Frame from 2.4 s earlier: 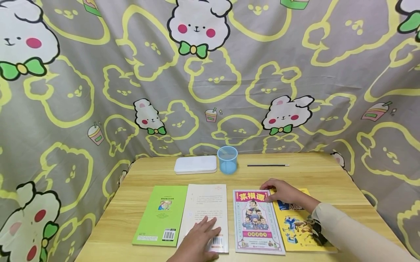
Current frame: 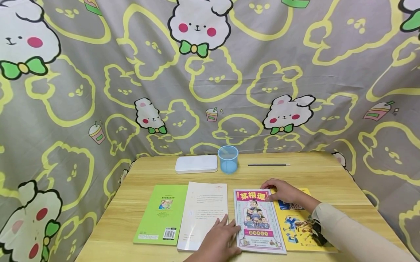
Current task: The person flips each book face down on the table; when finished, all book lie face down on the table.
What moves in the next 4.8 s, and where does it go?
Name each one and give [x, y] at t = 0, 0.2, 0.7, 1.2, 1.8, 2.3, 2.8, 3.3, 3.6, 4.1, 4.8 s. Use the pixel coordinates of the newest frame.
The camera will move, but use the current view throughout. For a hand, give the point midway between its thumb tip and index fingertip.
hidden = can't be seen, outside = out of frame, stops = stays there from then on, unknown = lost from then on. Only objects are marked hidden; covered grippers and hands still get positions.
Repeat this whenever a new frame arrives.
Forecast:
pale illustrated book with pink title banner: [258, 220] [258, 220] [257, 218] [257, 215] [258, 215] [258, 214] [257, 212] [257, 212] [257, 212] [252, 211] [238, 209]
left hand: [243, 242] [244, 239] [240, 229] [238, 223] [244, 220] [244, 222] [243, 222] stops

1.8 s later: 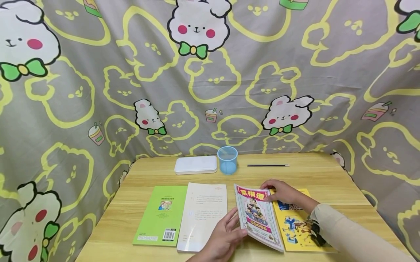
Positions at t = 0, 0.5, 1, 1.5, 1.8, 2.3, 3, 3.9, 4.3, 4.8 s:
pale illustrated book with pink title banner: [258, 215] [257, 215] [256, 213] [256, 212] [257, 212] [252, 212] [238, 209] [239, 210] [242, 210] [244, 213]
left hand: [244, 221] [243, 223] [243, 222] [243, 221] [245, 221] [245, 222] [244, 219] [250, 224] [253, 229] [254, 237]
right hand: [263, 196] [263, 196] [261, 195] [255, 191] [249, 188] [242, 178] [237, 178] [241, 180] [245, 181] [251, 185]

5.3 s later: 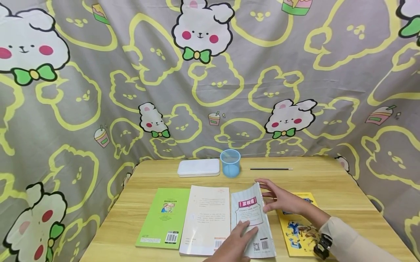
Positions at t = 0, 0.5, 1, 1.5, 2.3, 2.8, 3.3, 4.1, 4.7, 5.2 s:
right hand: [260, 194] [266, 200] [267, 202] [266, 204] [266, 206] [268, 203] [273, 201] [290, 200] [304, 200] [305, 200]

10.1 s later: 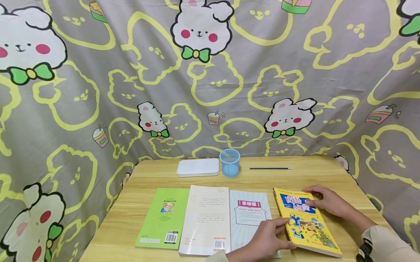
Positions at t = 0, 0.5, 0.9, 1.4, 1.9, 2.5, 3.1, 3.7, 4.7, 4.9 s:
yellow illustrated book: [305, 220] [305, 220] [304, 218] [303, 218] [302, 217] [294, 215] [290, 215] [286, 213] [290, 214] [291, 214]
right hand: [306, 198] [305, 199] [302, 197] [296, 193] [291, 189] [286, 183] [285, 182] [284, 179] [291, 180] [293, 180]

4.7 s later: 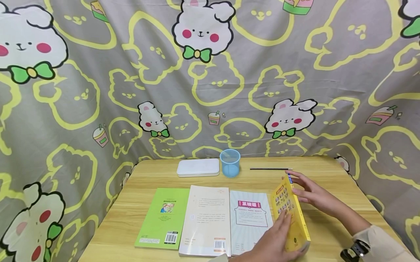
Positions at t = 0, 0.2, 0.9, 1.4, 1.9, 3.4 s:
yellow illustrated book: [291, 215] [292, 215] [297, 217] [302, 219] [305, 222] [301, 226]
left hand: [300, 233] [298, 237] [301, 241] [303, 244] [302, 249] [297, 253]
right hand: [291, 181] [293, 181] [301, 184] [307, 187] [311, 191] [310, 203]

